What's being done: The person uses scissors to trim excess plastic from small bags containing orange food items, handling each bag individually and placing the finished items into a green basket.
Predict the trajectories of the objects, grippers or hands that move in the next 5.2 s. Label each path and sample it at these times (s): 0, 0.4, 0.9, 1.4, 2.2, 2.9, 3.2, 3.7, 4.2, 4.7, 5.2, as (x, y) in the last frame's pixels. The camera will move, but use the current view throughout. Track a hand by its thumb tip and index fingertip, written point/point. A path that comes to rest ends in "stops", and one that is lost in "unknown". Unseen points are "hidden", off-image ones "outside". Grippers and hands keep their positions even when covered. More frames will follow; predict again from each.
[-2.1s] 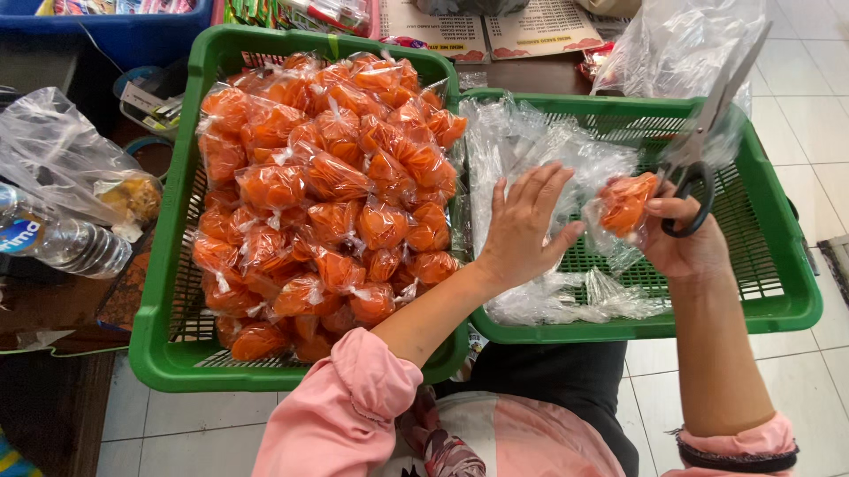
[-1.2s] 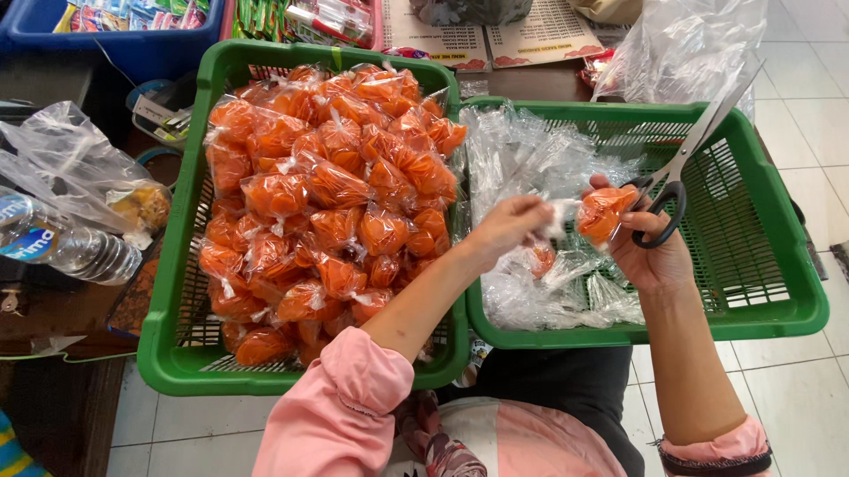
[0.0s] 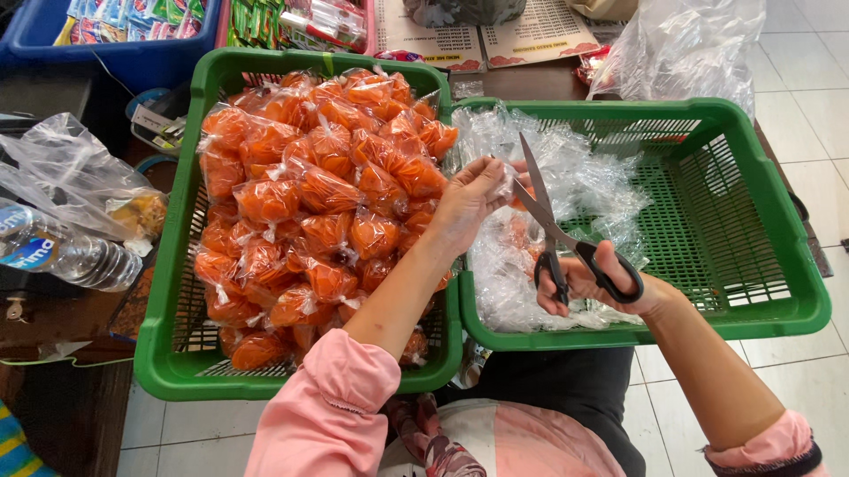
black-handled scissors: (553, 233) (540, 211) (544, 203) (619, 142) (343, 169) (543, 202) (572, 176) (571, 168) (577, 187) (594, 268) (558, 222)
small bag of orange food: (519, 199) (523, 207) (526, 203) (551, 175) (483, 179) (429, 182) stops
small bag of orange food: hidden hidden hidden hidden hidden (519, 233) (545, 230) (542, 250) (527, 236) (528, 179) (528, 205)
left hand: (495, 161)/(497, 172) (516, 161)/(517, 174) (517, 163)/(526, 174) (507, 162)/(514, 170) (550, 279)/(570, 240) (509, 261)/(498, 245) (536, 234)/(524, 227) (550, 217)/(571, 203) (523, 234)/(507, 237) (505, 172)/(517, 167) (524, 181)/(525, 190)
right hand: (611, 240)/(545, 294) (613, 209)/(543, 276) (621, 200)/(566, 266) (554, 185)/(558, 175) (378, 211)/(387, 187) (543, 234)/(556, 224) (553, 217)/(562, 206) (549, 219)/(559, 202) (563, 220)/(568, 223) (658, 293)/(602, 331) (624, 229)/(549, 289)

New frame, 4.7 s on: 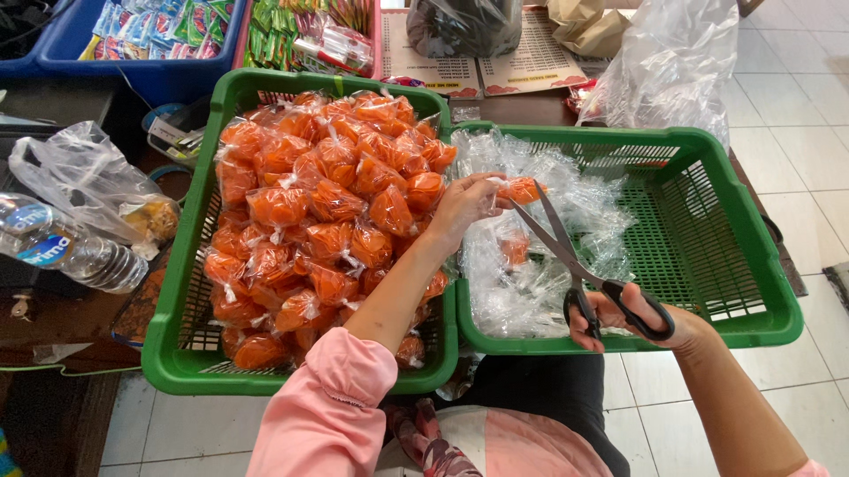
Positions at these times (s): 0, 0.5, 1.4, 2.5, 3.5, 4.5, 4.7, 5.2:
black-handled scissors: (577, 270) (546, 230) (547, 209) (415, 231) (554, 170) (501, 188) (547, 173) (571, 184)
small bag of orange food: (519, 192) (519, 215) (522, 214) hidden hidden hidden hidden hidden
small bag of orange food: hidden hidden hidden hidden (479, 187) (508, 210) (529, 197) (524, 215)
left hand: (498, 185)/(509, 181) (515, 193)/(516, 201) (530, 209)/(533, 208) (536, 248)/(535, 250) (525, 250)/(522, 240) (533, 262)/(518, 256) (519, 222)/(517, 212) (529, 230)/(525, 197)
right hand: (634, 290)/(585, 331) (604, 236)/(538, 293) (615, 205)/(556, 267) (448, 257)/(455, 236) (516, 208)/(536, 195) (503, 219)/(526, 206) (536, 207)/(542, 199) (542, 224)/(556, 197)

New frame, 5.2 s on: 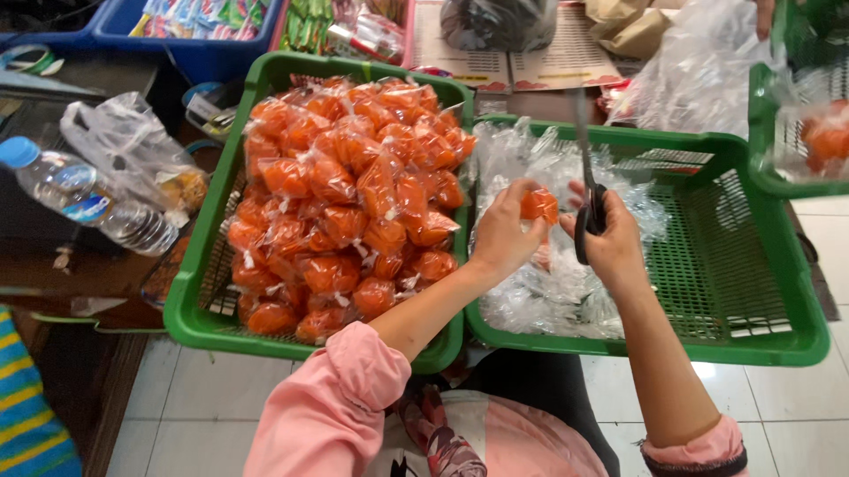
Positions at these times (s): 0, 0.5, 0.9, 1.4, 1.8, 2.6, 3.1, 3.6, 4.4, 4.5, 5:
black-handled scissors: (588, 179) (430, 233) (405, 207) (388, 153) (404, 172) (387, 103) (458, 162) (531, 138) (576, 216) (565, 228) (536, 228)
small bag of orange food: (540, 256) (540, 256) (540, 256) (540, 256) (540, 256) (540, 256) (540, 256) (540, 256) (540, 256) (540, 256) (542, 231)
green basket full of orange bags: (338, 212) (338, 212) (329, 210) (320, 199) (322, 200) stops
left hand: (541, 222)/(540, 188) (434, 295)/(429, 243) (385, 255)/(399, 220) (351, 190)/(374, 160) (352, 184)/(358, 142) (380, 175)/(361, 113) (388, 194)/(373, 145) (437, 188)/(430, 174) (484, 251)/(480, 247) (481, 255)/(478, 251) (499, 244)/(493, 240)
right hand: (555, 217)/(572, 191) (441, 270)/(449, 242) (416, 240)/(425, 215) (377, 199)/(398, 182) (407, 213)/(413, 199) (374, 142)/(388, 125) (445, 220)/(467, 192) (518, 185)/(535, 180) (570, 257)/(587, 248) (560, 259)/(578, 248) (525, 258)/(543, 248)

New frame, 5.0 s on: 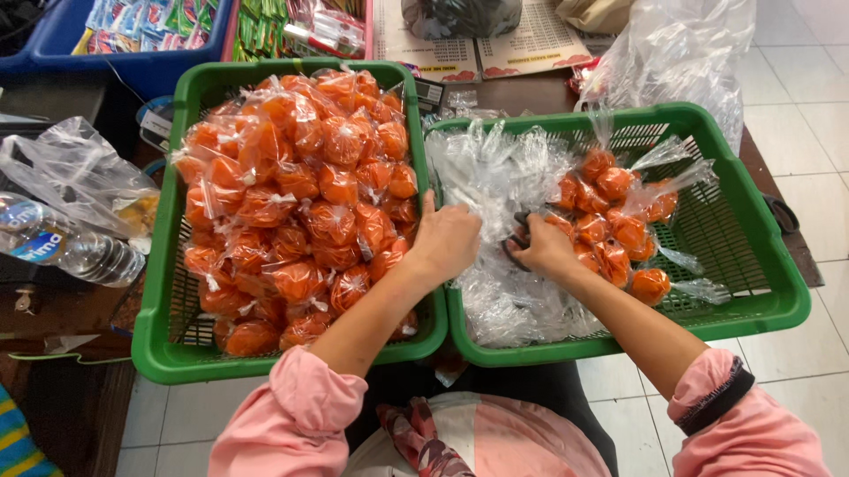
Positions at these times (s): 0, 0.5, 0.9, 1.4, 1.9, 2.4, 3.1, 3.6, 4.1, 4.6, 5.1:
black-handled scissors: (513, 219) (548, 159) (567, 144) (570, 150) (553, 173) (526, 166) (534, 240) (512, 217) (510, 213) (503, 214) (563, 178)
small bag of orange food: (519, 220) (517, 191) (490, 210) (488, 219) (501, 237) (499, 247) (466, 178) (478, 187) (489, 193) (498, 198) (503, 202)
left hand: (476, 240)/(470, 236) (489, 194)/(486, 191) (498, 205)/(487, 199) (495, 242)/(485, 173) (505, 240)/(515, 178) (510, 223)/(515, 217) (442, 166)/(442, 169) (469, 177)/(470, 174) (479, 186)/(478, 180) (487, 191)/(485, 187) (495, 192)/(496, 198)
right hand: (505, 250)/(523, 238) (517, 197)/(526, 183) (534, 189)/(548, 172) (537, 201)/(550, 179) (520, 197)/(533, 196) (503, 206)/(519, 197) (577, 255)/(539, 300) (554, 216)/(514, 277) (558, 207)/(520, 271) (558, 211)/(498, 278) (533, 217)/(542, 214)

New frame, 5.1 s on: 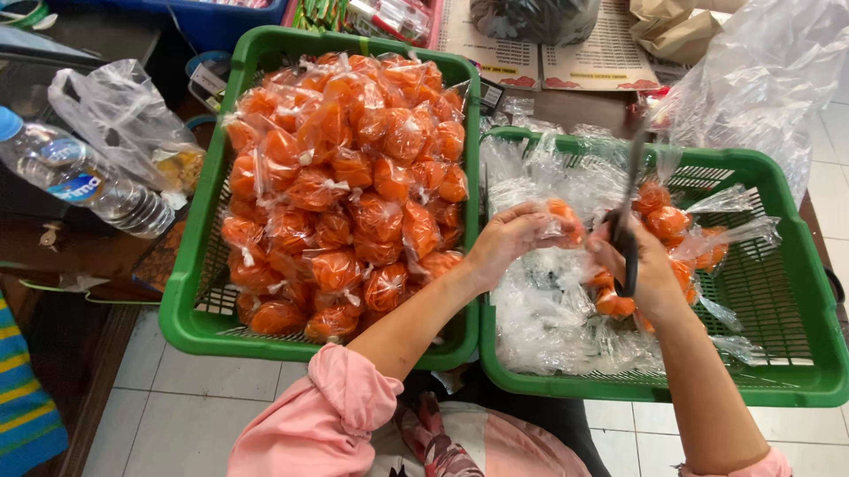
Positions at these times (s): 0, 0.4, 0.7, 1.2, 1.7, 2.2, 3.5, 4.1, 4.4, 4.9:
black-handled scissors: (626, 209) (601, 198) (473, 181) (370, 117) (307, 79) (410, 101) (357, 210) (406, 141) (414, 141) (511, 185)
small bag of orange food: (561, 224) (536, 239) (456, 224) hidden hidden hidden hidden hidden hidden hidden
left hand: (554, 213)/(555, 219) (523, 204)/(529, 214) (451, 222)/(448, 223) (421, 254)/(422, 230) (384, 203)/(384, 190) (378, 190)/(378, 178) (319, 173)/(310, 168) (323, 174)/(314, 172) (330, 184)/(320, 177) (485, 225)/(492, 218)
right hand: (585, 243)/(594, 241) (533, 236)/(555, 221) (461, 226)/(481, 213) (370, 150)/(380, 128) (337, 110)/(345, 82) (386, 142)/(411, 120) (346, 237)/(369, 228) (397, 155)/(418, 162) (407, 172)/(427, 160) (498, 217)/(515, 201)

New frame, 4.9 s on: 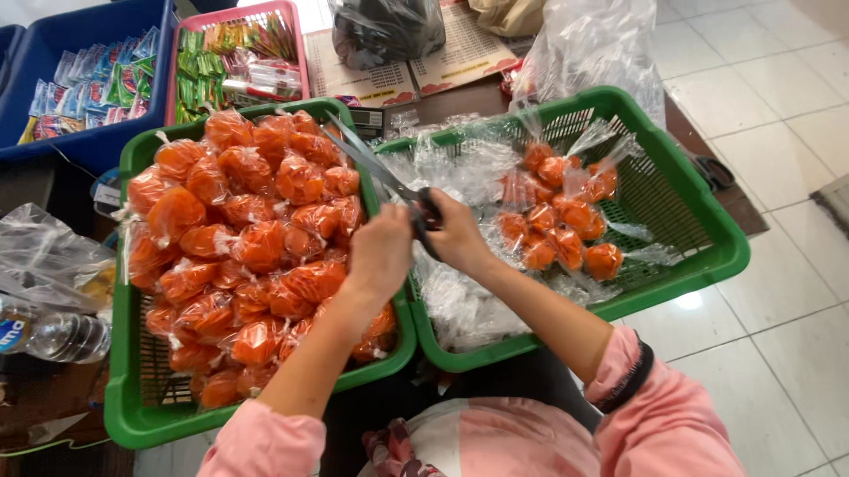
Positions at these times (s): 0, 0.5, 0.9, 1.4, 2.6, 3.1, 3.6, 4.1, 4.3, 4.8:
black-handled scissors: (406, 193) (515, 121) (545, 105) (443, 149) (453, 204) (449, 202) (480, 163) (522, 149) (471, 159) (321, 229)
small bag of orange food: hidden hidden (532, 164) (434, 235) (427, 196) (436, 189) (445, 197) (466, 190) (418, 210) (349, 250)
left hand: (399, 235)/(403, 227) (456, 233)/(439, 205) (452, 226)/(442, 220) (448, 208)/(455, 200) (411, 171)/(417, 167) (423, 183)/(429, 180) (430, 185)/(439, 186) (401, 167)/(415, 169) (459, 216)/(453, 191) (458, 234)/(459, 233)
right hand: (405, 225)/(416, 205) (501, 155)/(515, 148) (539, 135)/(545, 128) (429, 194)/(441, 178) (495, 189)/(469, 265) (493, 185)/(462, 261) (503, 170)/(473, 214) (466, 197)/(487, 184) (413, 229)/(432, 202) (350, 263)/(358, 242)

